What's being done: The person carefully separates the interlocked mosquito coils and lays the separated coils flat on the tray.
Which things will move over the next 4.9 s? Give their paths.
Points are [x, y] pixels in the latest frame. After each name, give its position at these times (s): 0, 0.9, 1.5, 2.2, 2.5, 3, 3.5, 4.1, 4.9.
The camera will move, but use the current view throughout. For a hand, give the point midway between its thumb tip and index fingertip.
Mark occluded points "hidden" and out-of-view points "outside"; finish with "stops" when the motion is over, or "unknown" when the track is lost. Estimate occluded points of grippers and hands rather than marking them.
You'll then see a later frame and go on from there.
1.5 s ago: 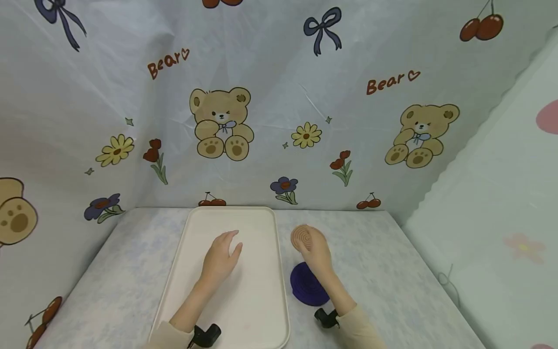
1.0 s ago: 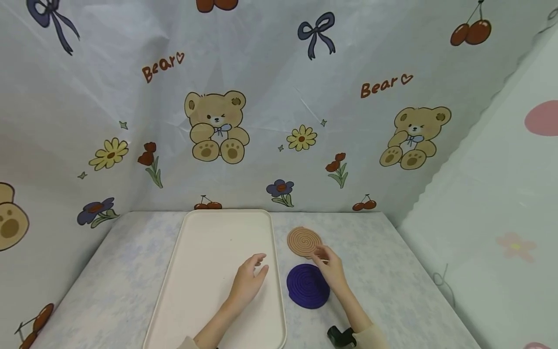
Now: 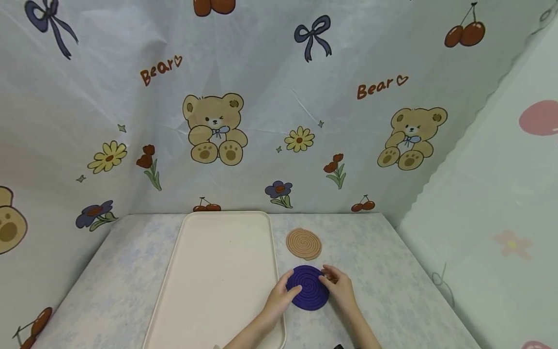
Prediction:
purple mosquito coil: [308, 288] [309, 284] [311, 286] [299, 278] [288, 271] [269, 253] [247, 241] [240, 239] [241, 241]
purple mosquito coil: [308, 288] [309, 284] [311, 286] [299, 278] [288, 271] [269, 253] [247, 241] [240, 239] [242, 239]
left hand: [301, 279] [300, 280] [298, 280] [281, 272] [269, 262] [250, 246] [227, 238] [218, 236] [218, 237]
right hand: [326, 273] [331, 273] [333, 275] [321, 269] [312, 262] [293, 243] [273, 230] [266, 233] [268, 233]

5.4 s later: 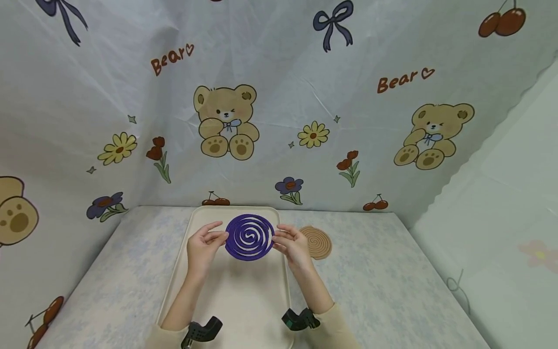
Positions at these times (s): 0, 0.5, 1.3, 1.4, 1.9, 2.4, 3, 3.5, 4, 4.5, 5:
purple mosquito coil: [249, 238] [247, 237] [241, 236] [240, 236] [234, 233] [225, 233] [221, 238] [217, 241] stops
left hand: [228, 229] [222, 233] [217, 233] [216, 233] [212, 233] [205, 236] [204, 242] [199, 242] [193, 242] stops

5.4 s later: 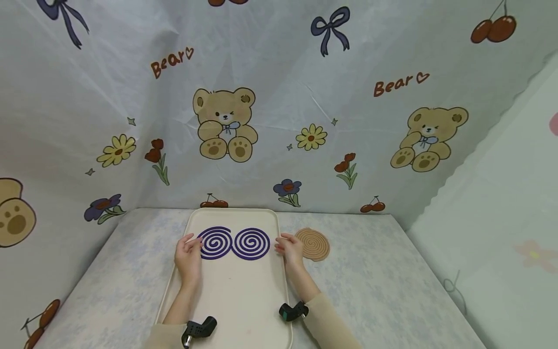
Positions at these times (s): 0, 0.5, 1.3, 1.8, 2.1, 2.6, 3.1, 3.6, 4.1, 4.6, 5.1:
tan mosquito coil: [312, 244] [312, 244] [313, 245] [313, 244] [312, 244] [313, 245] [309, 250] [290, 252] [270, 261] [256, 269] [248, 270]
tan mosquito coil: [312, 244] [312, 244] [313, 245] [313, 244] [312, 244] [313, 245] [309, 250] [290, 252] [270, 261] [256, 269] [248, 270]
left hand: [198, 238] [236, 235] [291, 241] [301, 241] [303, 238] [303, 241] [292, 242] [273, 245] [250, 255] [235, 264] [226, 267]
right hand: [282, 238] [297, 233] [327, 239] [331, 241] [328, 241] [332, 242] [330, 245] [314, 248] [295, 255] [284, 260] [277, 262]

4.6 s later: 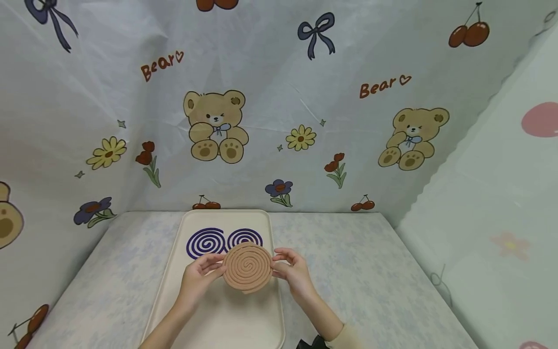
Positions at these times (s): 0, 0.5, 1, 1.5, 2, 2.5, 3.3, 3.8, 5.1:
tan mosquito coil: [248, 268] [241, 269] [240, 270] [237, 268] [236, 269] [222, 266] [200, 282] [195, 287] [196, 290]
tan mosquito coil: [248, 268] [241, 269] [240, 269] [238, 268] [238, 269] [243, 268] [249, 273] [251, 277] [248, 284]
left hand: [227, 263] [219, 266] [218, 265] [214, 264] [213, 263] [197, 264] [176, 280] [175, 282] [164, 273]

